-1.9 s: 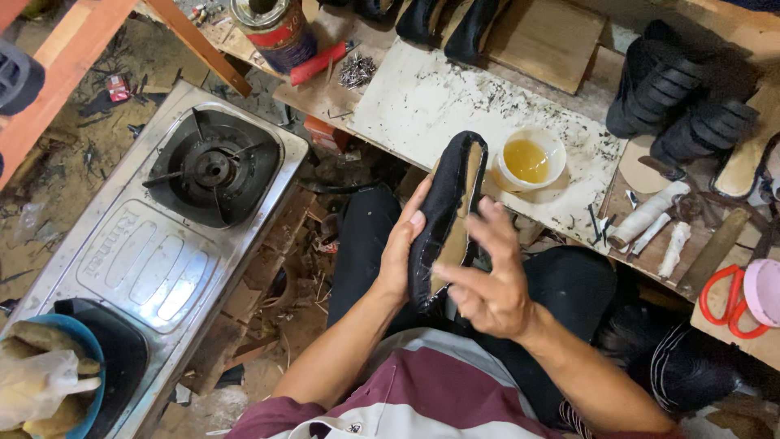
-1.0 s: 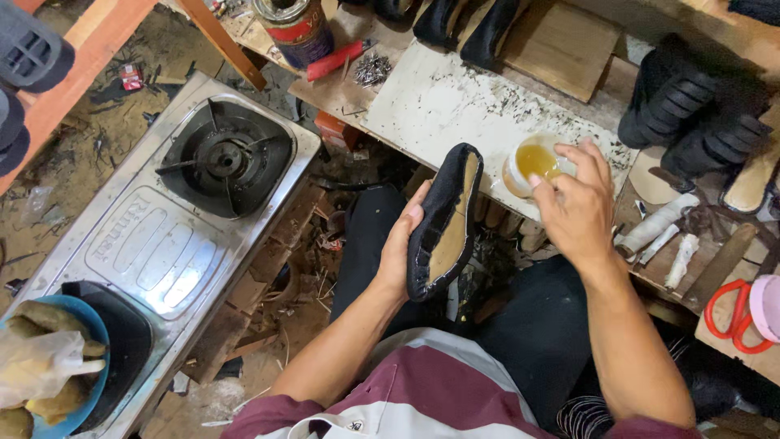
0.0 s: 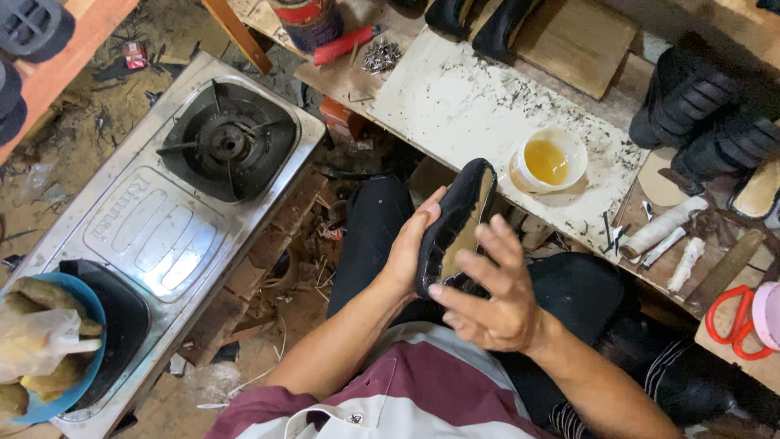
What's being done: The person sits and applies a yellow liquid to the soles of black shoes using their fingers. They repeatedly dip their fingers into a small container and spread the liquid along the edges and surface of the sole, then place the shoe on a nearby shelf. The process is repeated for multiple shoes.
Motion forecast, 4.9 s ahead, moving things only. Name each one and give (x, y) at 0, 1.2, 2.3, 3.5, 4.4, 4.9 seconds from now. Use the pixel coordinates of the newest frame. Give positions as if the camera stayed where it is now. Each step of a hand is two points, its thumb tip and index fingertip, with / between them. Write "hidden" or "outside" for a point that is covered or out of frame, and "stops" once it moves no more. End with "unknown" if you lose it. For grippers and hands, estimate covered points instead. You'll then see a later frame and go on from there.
black shoe on a wooden last: (456, 228) (455, 233) (462, 228) (460, 261) (414, 245) (437, 247)
left hand: (433, 206)/(450, 187) (432, 213)/(451, 193) (430, 245)/(447, 190) (411, 275)/(458, 229) (364, 242)/(415, 203) (387, 241)/(440, 202)
right hand: (446, 313)/(431, 289) (444, 327)/(436, 304) (456, 293)/(451, 268) (512, 244)/(507, 221) (529, 187)/(542, 182) (514, 236)/(502, 195)

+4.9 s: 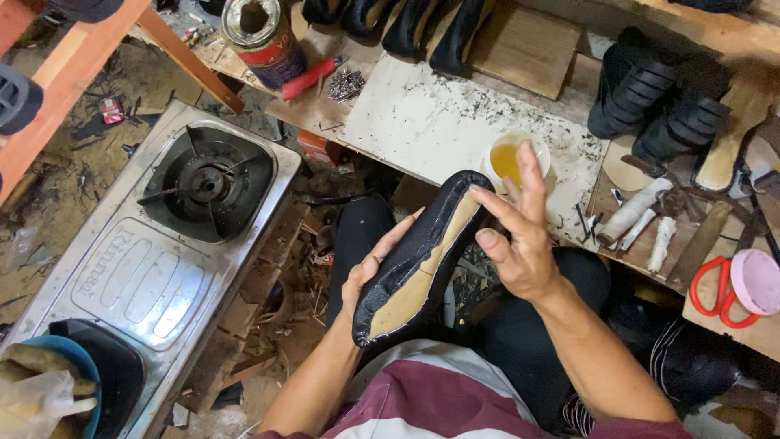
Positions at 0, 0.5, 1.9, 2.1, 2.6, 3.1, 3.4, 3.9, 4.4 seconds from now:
black shoe on a wooden last: (420, 259) (423, 233) outside outside outside outside stops
left hand: (370, 259)/(418, 215) (385, 236)/(410, 198) (404, 249)/(408, 237) (415, 270)/(414, 250) (417, 272)/(417, 253) (416, 274)/(416, 253) (417, 272)/(416, 254) (431, 333)/(426, 328) (459, 323)/(455, 314)
right hand: (490, 238)/(475, 200) (420, 309)/(415, 284) (696, 173)/outside outside outside (617, 164)/(706, 135) (485, 276)/(518, 246) (454, 291)/(467, 262) (483, 290)/(501, 268)

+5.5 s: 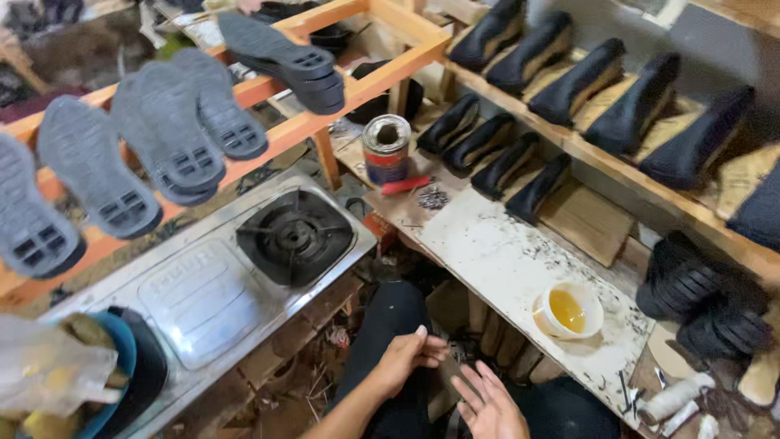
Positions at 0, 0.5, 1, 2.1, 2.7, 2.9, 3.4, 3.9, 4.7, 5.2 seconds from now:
black shoe on a wooden last: hidden hidden hidden outside (478, 321) (467, 336) (459, 365) (435, 339) (423, 325) (465, 338)
small plastic cup of yellow glue: (569, 311) (569, 311) (569, 311) (569, 311) (569, 311) (569, 311) (569, 311) (569, 311) (569, 311) (566, 285)
left hand: (425, 327)/(448, 345) (459, 351)/(477, 356) (427, 327)/(442, 325) outside (464, 312)/(476, 283) (457, 327)/(468, 293) (424, 336)/(473, 341) (405, 315)/(447, 319) (405, 288)/(422, 280) (456, 315)/(466, 280)
right hand: (487, 370)/(475, 348) (481, 360)/(478, 350) (494, 325)/(493, 319) (571, 382)/(574, 376) (540, 325)/(560, 290) (486, 319)/(499, 286) (535, 297)/(515, 270) (543, 310)/(576, 274) (532, 311)/(556, 290) (552, 312)/(555, 315)

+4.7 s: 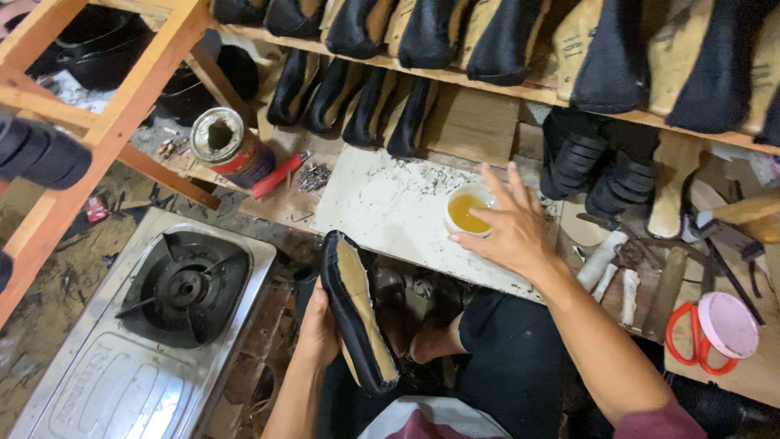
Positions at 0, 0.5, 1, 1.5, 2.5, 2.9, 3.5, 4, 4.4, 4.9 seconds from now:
black shoe on a wooden last: (360, 312) (394, 314) (414, 320) (389, 304) (416, 320) (414, 318) stops
left hand: (321, 292)/(344, 266) (371, 303)/(379, 251) (396, 315)/(410, 254) (343, 273)/(370, 250) (399, 318)/(412, 256) (393, 307)/(407, 251) (382, 316)/(395, 257) (397, 324)/(410, 260) (398, 317)/(409, 258) (400, 312)/(410, 254)
right hand: (455, 247)/(471, 213) (469, 243)/(475, 241) (438, 272)/(423, 244) (452, 240)/(466, 210) (439, 278)/(424, 253) (436, 280)/(423, 264) (460, 234)/(473, 227) (442, 276)/(427, 254) (437, 276)/(424, 258) (431, 271)/(420, 251)

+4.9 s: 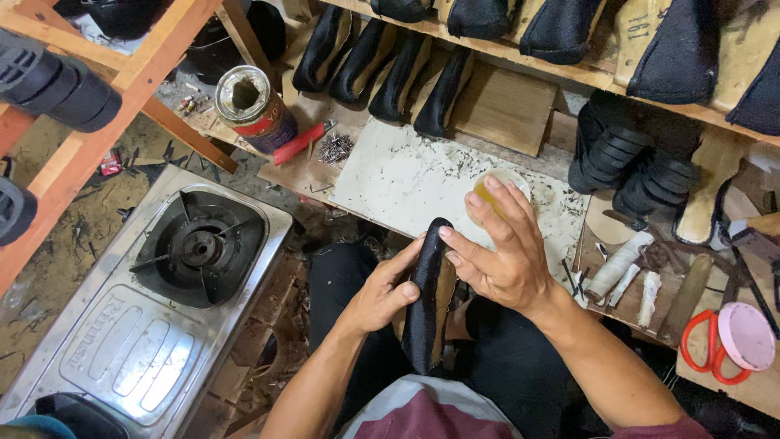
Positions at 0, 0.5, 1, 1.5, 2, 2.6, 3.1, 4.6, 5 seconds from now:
black shoe on a wooden last: (428, 295) (417, 281) (398, 285) (415, 292) (428, 296) (399, 277) (378, 286) (416, 284) (407, 283)
left hand: (417, 291)/(428, 235) (375, 244)/(406, 219) (367, 263)/(389, 217) (394, 278)/(410, 222) (409, 278)/(428, 225) (359, 249)/(395, 238) (345, 273)/(381, 260) (385, 261)/(409, 250) (372, 288)/(401, 257)
right hand: (452, 253)/(444, 232) (458, 243)/(452, 224) (479, 221)/(495, 206) (492, 214)/(492, 222) (461, 253)/(439, 237) (463, 242)/(461, 225) (487, 218)/(499, 215) (448, 274)/(440, 260) (485, 233)/(498, 209)

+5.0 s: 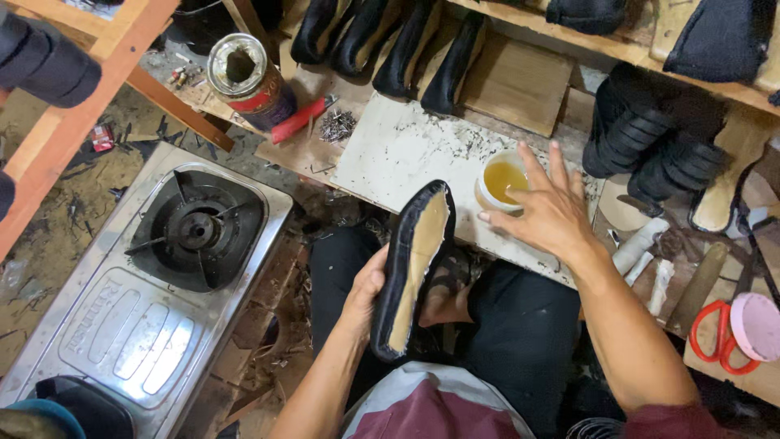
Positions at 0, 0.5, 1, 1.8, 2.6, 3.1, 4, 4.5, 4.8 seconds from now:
black shoe on a wooden last: (412, 270) (438, 283) (439, 276) (427, 279) (440, 278) (438, 263) (417, 239) (443, 236) (442, 238)
left hand: (376, 275)/(405, 242) (410, 287)/(432, 249) (414, 273)/(435, 243) (392, 292)/(415, 247) (413, 284)/(431, 245) (413, 265)/(427, 233) (390, 253)/(402, 216) (415, 254)/(422, 212) (415, 251)/(426, 213)
right hand: (493, 219)/(507, 193) (478, 258)/(464, 234) (451, 280)/(441, 269) (501, 207)/(511, 204) (464, 272)/(447, 258) (450, 289)/(435, 271) (511, 205)/(515, 214) (443, 299)/(429, 272) (446, 326)/(428, 306)

